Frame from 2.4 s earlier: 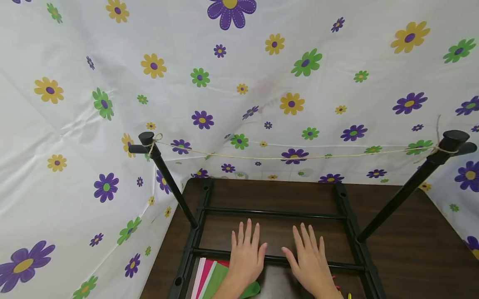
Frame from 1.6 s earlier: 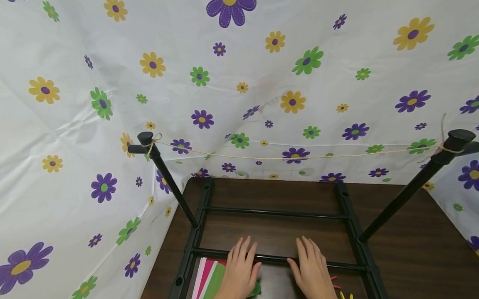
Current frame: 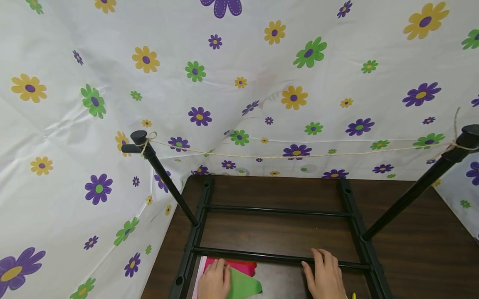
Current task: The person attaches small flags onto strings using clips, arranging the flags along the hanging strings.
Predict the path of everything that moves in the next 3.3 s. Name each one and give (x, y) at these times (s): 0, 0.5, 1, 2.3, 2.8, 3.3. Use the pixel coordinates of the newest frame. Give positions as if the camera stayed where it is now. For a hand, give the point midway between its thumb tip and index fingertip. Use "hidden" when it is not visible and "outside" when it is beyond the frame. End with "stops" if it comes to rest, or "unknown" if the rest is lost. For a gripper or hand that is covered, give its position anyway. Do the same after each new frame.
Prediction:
left hand: (230, 270) (226, 272) (224, 272) stops
right hand: (312, 259) (317, 260) (318, 260) (328, 269) (334, 273) (340, 278)

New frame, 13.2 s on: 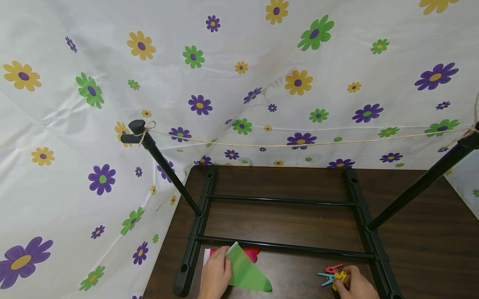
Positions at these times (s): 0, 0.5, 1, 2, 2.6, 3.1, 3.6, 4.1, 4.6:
green triangular flag: (244, 270) (247, 268) (250, 269) (257, 260) (260, 254) (262, 252) (260, 257) (264, 247) (262, 258)
left hand: (231, 256) (234, 255) (238, 257) (244, 258) (245, 250) (248, 253) stops

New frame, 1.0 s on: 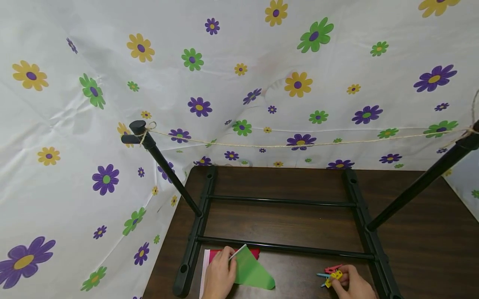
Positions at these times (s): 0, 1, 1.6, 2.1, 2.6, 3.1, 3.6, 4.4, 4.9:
green triangular flag: (249, 270) (257, 261) (260, 255) (261, 253) (260, 258) (264, 248) (262, 259) (257, 261) (257, 261)
left hand: (237, 258) (243, 259) (245, 251) (248, 254) (247, 257) (245, 253) stops

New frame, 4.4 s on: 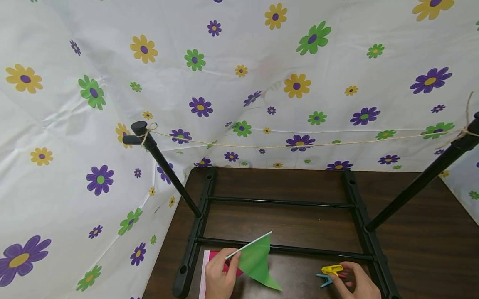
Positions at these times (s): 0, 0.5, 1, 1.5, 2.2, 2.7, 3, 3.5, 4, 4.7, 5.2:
green triangular flag: (257, 260) (257, 260) (259, 260) (266, 264) (268, 264) (267, 264) (267, 264) (264, 260) stops
yellow clothespin: (332, 269) (332, 268) (332, 266) (333, 263) (332, 263) (332, 263) (333, 264) (330, 261) stops
left hand: (242, 255) (242, 254) (244, 255) (251, 255) (252, 253) (250, 255) (250, 255) (249, 250) stops

